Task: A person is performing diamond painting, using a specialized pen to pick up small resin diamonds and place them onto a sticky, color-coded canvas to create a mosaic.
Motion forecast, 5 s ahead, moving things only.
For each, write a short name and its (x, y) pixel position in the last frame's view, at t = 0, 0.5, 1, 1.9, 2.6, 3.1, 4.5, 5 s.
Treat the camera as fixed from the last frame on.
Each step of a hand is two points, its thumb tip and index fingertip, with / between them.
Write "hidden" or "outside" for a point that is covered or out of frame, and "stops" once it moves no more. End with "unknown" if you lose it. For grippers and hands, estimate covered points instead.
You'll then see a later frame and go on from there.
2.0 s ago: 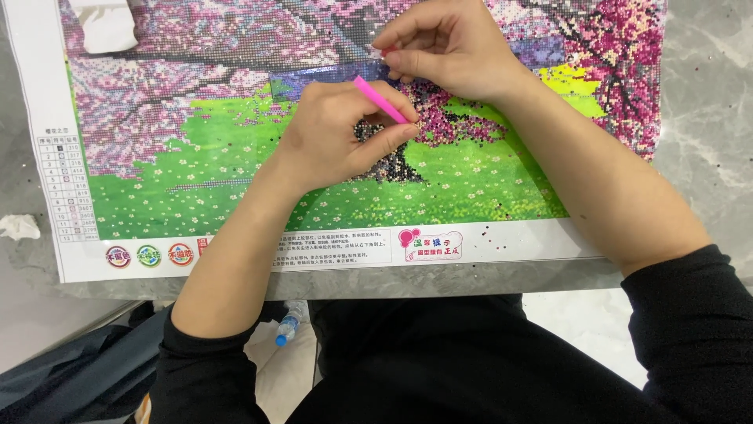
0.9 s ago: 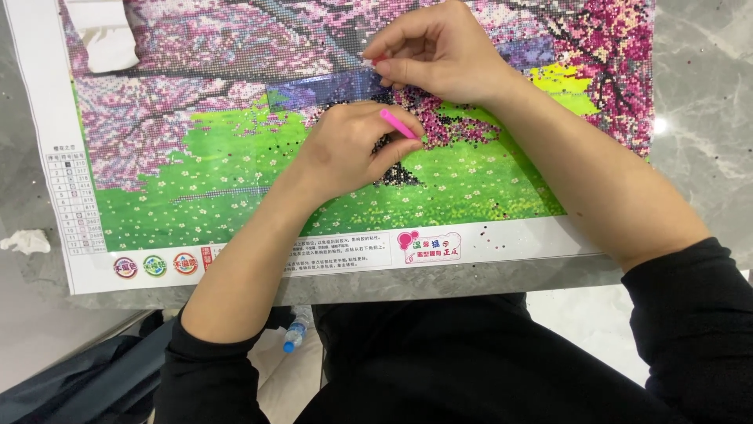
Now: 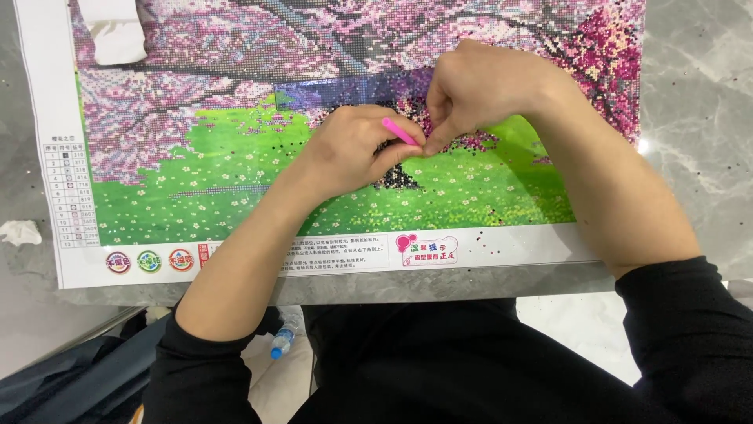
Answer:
pink diamond painting pen: (401, 133) (402, 134) (355, 92) (359, 96) (368, 104) (382, 107) (385, 109) (390, 111)
left hand: (421, 152)/(424, 145) (420, 153)/(423, 147) (396, 104)/(400, 102) (400, 111)/(403, 108) (406, 129)/(406, 125) (415, 140)/(409, 139) stops

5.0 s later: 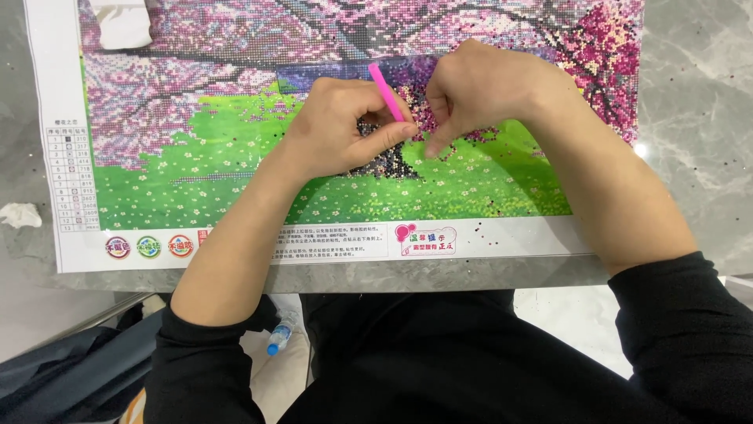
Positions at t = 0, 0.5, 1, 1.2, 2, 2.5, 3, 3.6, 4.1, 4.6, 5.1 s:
right hand: (431, 155)/(455, 128) (428, 140)/(459, 126) (430, 154)/(459, 126) (430, 151)/(459, 125) (435, 146)/(456, 125) (436, 146)/(452, 128) (453, 161)/(452, 123) (448, 156)/(455, 129) (434, 130)/(458, 122) (443, 136)/(457, 129) (432, 138)/(462, 125)

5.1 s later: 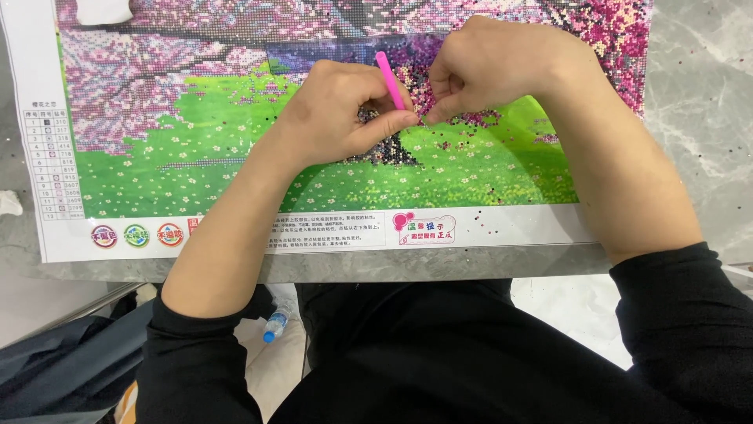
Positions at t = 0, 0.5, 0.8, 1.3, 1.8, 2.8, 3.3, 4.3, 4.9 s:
right hand: (433, 123)/(464, 109) (439, 144)/(459, 118) (437, 128)/(461, 112) (441, 140)/(457, 115) (429, 121)/(468, 106) (437, 130)/(459, 112) (426, 119)/(471, 104) (436, 130)/(459, 112) (432, 118)/(464, 109)

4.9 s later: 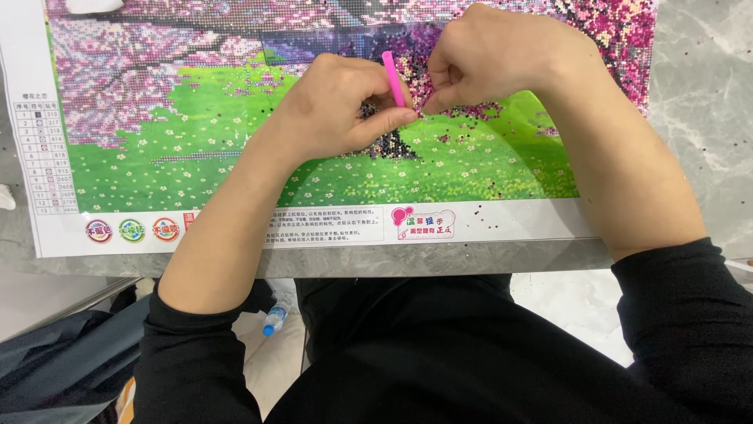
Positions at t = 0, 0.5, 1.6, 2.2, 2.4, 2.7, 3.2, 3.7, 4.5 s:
left hand: (415, 117)/(403, 111) (416, 118)/(405, 112) (415, 117)/(405, 115) (413, 118)/(396, 116) (412, 117)/(393, 117) (412, 118)/(397, 117) (414, 119)/(397, 118) (412, 118)/(393, 118) (410, 121)/(381, 119)
right hand: (432, 110)/(464, 101) (431, 108)/(463, 99) (438, 102)/(448, 102) (424, 104)/(462, 97) (425, 113)/(463, 98) (428, 122)/(475, 92) (449, 141)/(496, 94) (453, 147)/(487, 100) (435, 143)/(476, 104)

